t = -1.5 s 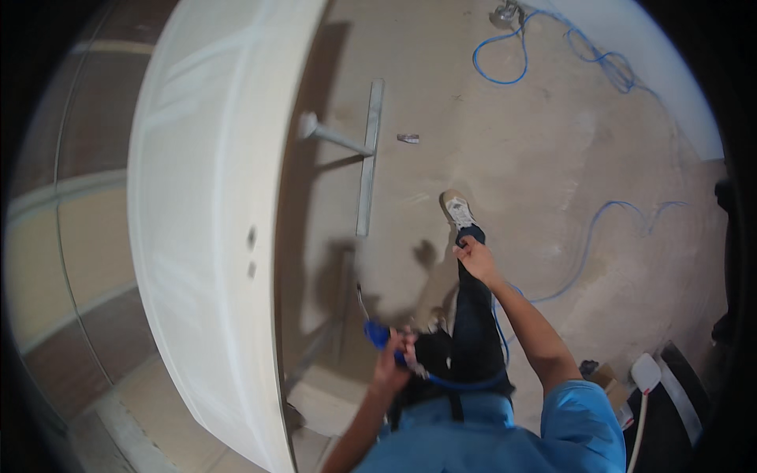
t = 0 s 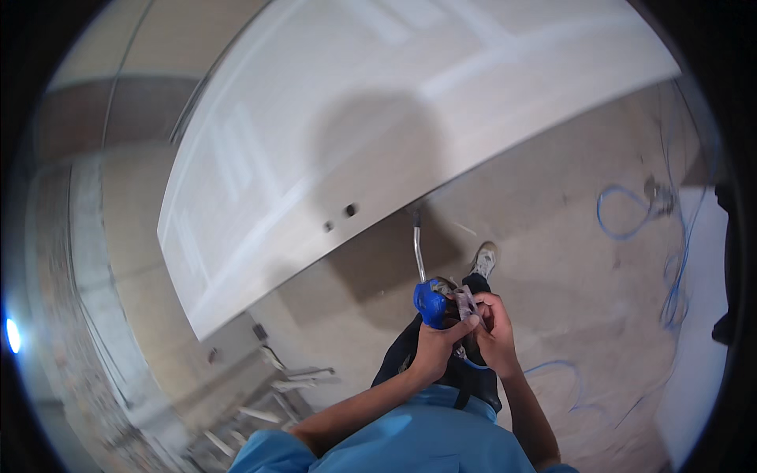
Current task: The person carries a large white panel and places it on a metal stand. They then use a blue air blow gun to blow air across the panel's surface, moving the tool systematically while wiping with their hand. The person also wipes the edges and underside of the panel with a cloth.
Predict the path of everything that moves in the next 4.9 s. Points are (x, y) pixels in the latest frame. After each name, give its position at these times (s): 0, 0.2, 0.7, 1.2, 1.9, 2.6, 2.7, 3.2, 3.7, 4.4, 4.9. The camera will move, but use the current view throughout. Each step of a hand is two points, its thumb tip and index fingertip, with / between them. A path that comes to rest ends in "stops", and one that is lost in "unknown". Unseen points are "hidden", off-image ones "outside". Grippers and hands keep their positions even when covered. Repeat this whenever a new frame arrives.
blue air blow gun: (429, 302) (427, 313) (390, 332) (307, 413) outside (350, 455) (337, 446) (331, 439) (327, 434) (332, 429) (398, 400)
small worn sandpaper piece: (466, 304) (483, 296) (450, 262) (425, 172) (352, 235) (320, 232) (298, 252) (330, 242) (359, 213) (341, 276) (341, 276)
thin blue air hose: (556, 363) (621, 426) (401, 383) (365, 293) (413, 385) (336, 375) (323, 370) (322, 367) (311, 369) (314, 377) (369, 346)
left hand: (476, 314)/(469, 305) (468, 318)/(463, 303) (405, 319)/(410, 309) (295, 405)/(292, 393) outside (344, 449)/(344, 440) (331, 441)/(331, 431) (323, 430)/(324, 422) (321, 425)/(322, 417) (325, 419)/(325, 412) (394, 392)/(398, 387)
right hand: (477, 310)/(479, 297) (473, 313)/(472, 297) (430, 329)/(404, 307) (422, 214)/(383, 211) (326, 293)/(299, 289) (285, 298)/(267, 300) (274, 308)/(257, 311) (280, 313)/(263, 313) (286, 304)/(271, 304) (307, 318)/(297, 318) (366, 278)/(368, 266)

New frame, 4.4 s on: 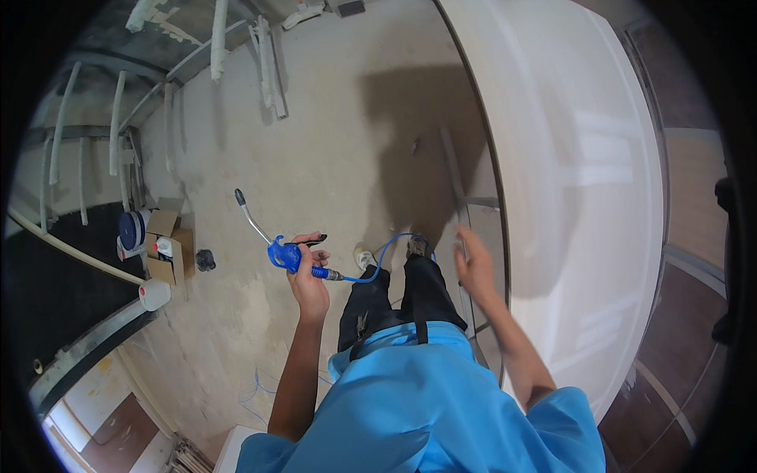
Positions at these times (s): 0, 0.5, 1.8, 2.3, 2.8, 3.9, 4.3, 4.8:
blue air blow gun: (285, 255) (301, 275) (358, 223) (321, 247) (328, 254) (308, 251) (341, 258) (356, 237)
small worn sandpaper piece: (415, 147) (415, 147) hidden (515, 269) (518, 286) (501, 282) (493, 240) (498, 180)
thin blue air hose: (384, 248) (351, 209) (445, 243) (391, 261) (390, 255) (365, 272) (383, 242) (393, 227)
left hand: (301, 245)/(309, 235) (311, 270)/(315, 269) (376, 238)/(380, 241) (340, 248)/(344, 253) (346, 254)/(349, 257) (326, 248)/(333, 251) (355, 259)/(357, 260) (367, 237)/(370, 239)
right hand: (458, 247)/(459, 227) (416, 198)/(425, 198) (402, 270)/(405, 239) (494, 282)/(509, 260) (491, 288)/(510, 261) (476, 292)/(494, 265) (473, 253)/(489, 234) (477, 208)/(493, 186)

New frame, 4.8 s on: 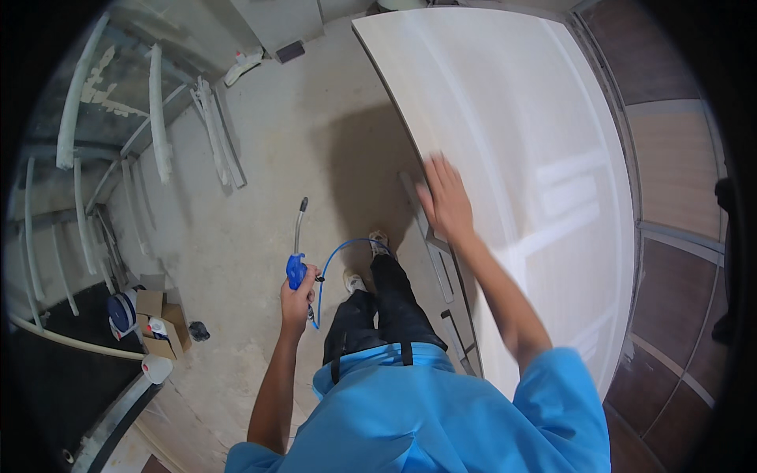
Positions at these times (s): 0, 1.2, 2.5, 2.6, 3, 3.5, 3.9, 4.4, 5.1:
blue air blow gun: (296, 271) (259, 248) (262, 237) (259, 234) (250, 217) (253, 167) (247, 155) (265, 172) (322, 273)
small worn sandpaper piece: (433, 158) (371, 78) (351, 45) (354, 54) (410, 148) (433, 178) (409, 126) (407, 112) (481, 296)
thin blue air hose: (335, 251) (301, 220) (300, 227) (301, 227) (300, 222) (294, 183) (293, 183) (306, 210) (389, 268)
left hand: (307, 268)/(312, 271) (272, 239)/(281, 244) (275, 232)/(283, 238) (272, 227)/(279, 234) (263, 210)/(273, 217) (266, 164)/(272, 174) (261, 154)/(267, 164) (280, 181)/(278, 192) (336, 297)/(305, 304)
right hand: (423, 201)/(433, 169) (348, 95)/(358, 65) (347, 84)/(354, 56) (349, 91)/(356, 62) (397, 180)/(403, 144) (410, 204)/(419, 161) (388, 155)/(399, 117) (394, 159)/(407, 123) (461, 326)/(474, 290)

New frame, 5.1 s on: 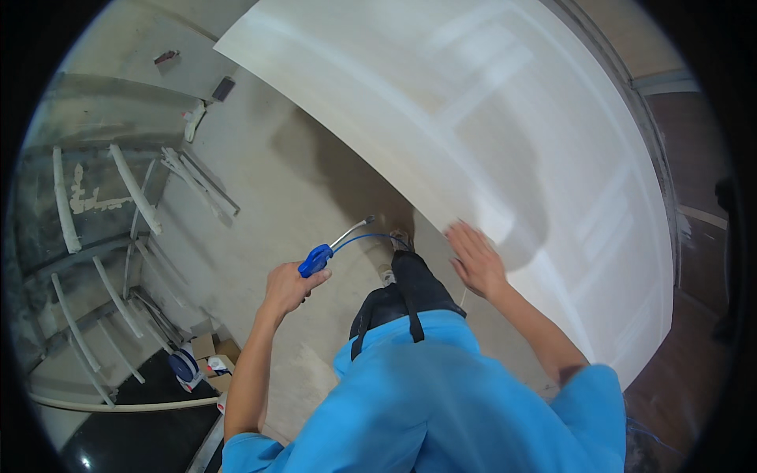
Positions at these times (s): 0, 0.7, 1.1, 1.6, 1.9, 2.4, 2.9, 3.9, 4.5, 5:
blue air blow gun: (316, 260) (370, 302) (390, 297) (408, 307) (448, 366) (425, 361) (406, 341) (372, 303) (364, 300) (367, 312)
small worn sandpaper piece: (454, 227) (507, 270) (529, 302) (525, 320) (543, 350) (528, 320) (499, 284) (403, 178) (407, 187) (465, 194)
thin blue air hose: (364, 235) (322, 355) (408, 344) (441, 323) (476, 341) (434, 375) (451, 338) (353, 296) (337, 287) (345, 286)
left hand: (332, 273)/(314, 288) (380, 319)/(357, 328) (399, 312)/(378, 320) (415, 327)/(395, 332) (453, 379)/(432, 386) (437, 365)/(424, 377) (420, 348)/(408, 363) (385, 311)/(380, 329) (377, 305)/(374, 324) (381, 318)/(378, 335)
right hand: (448, 258)/(445, 225) (491, 296)/(499, 269) (501, 314)/(514, 291) (512, 348)/(524, 328) (527, 370)/(537, 349) (508, 339)/(517, 317) (485, 305)/(490, 281) (414, 224)/(412, 193) (411, 219)/(405, 193) (451, 233)/(466, 202)

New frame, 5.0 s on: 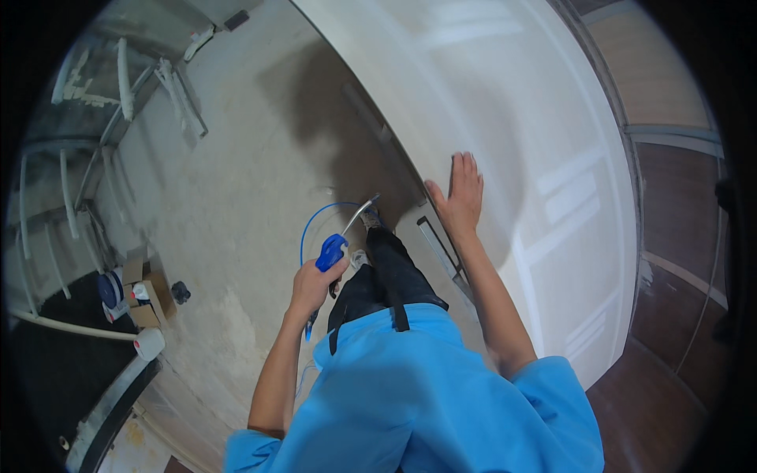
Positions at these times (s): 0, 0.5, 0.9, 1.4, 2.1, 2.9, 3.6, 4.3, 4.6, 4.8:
blue air blow gun: (331, 251) (327, 252) (328, 253) (334, 245) (317, 232) (327, 208) (281, 185) (288, 148) (268, 136) (280, 126)
small worn sandpaper piece: (462, 157) (429, 156) (433, 164) (418, 137) (436, 180) (395, 114) (400, 108) (365, 59) (372, 72) (334, 28)
thin blue air hose: (315, 215) (315, 222) (312, 220) (316, 217) (309, 206) (307, 199) (306, 165) (269, 132) (273, 120) (275, 113)
left hand: (345, 259)/(335, 282) (341, 259)/(333, 281) (341, 260)/(333, 284) (346, 255)/(336, 276) (334, 237)/(329, 261) (343, 216)/(330, 243) (293, 186)/(295, 201) (293, 153)/(289, 170) (278, 135)/(278, 155) (284, 131)/(282, 146)
right hand: (438, 192)/(462, 165) (428, 200)/(430, 173) (427, 204)/(432, 175) (414, 186)/(421, 158) (412, 192)/(418, 162) (390, 149)/(393, 119) (383, 131)/(389, 101) (363, 101)/(367, 73) (359, 101)/(362, 71) (333, 65)/(337, 40)

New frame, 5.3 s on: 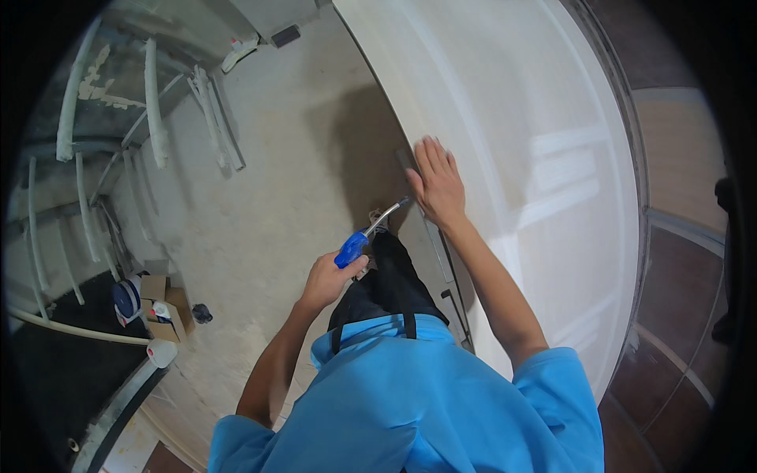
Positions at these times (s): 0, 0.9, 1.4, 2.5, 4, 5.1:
blue air blow gun: (351, 248) (343, 254) (339, 256) (339, 246) (295, 152) (531, 174)
small worn sandpaper piece: (426, 143) (433, 157) (470, 208) (400, 81) (356, 6) (405, 44)
thin blue air hose: hidden hidden hidden (366, 223) (328, 168) (467, 258)
left hand: (359, 260)/(354, 271) (355, 264)/(350, 275) (352, 263)/(350, 275) (353, 252)/(353, 265) (308, 158)/(311, 174) (528, 169)/(535, 162)
right hand: (420, 195)/(429, 166) (422, 202)/(430, 170) (449, 228)/(461, 200) (390, 118)/(398, 90) (349, 41)/(358, 21) (506, 181)/(519, 167)

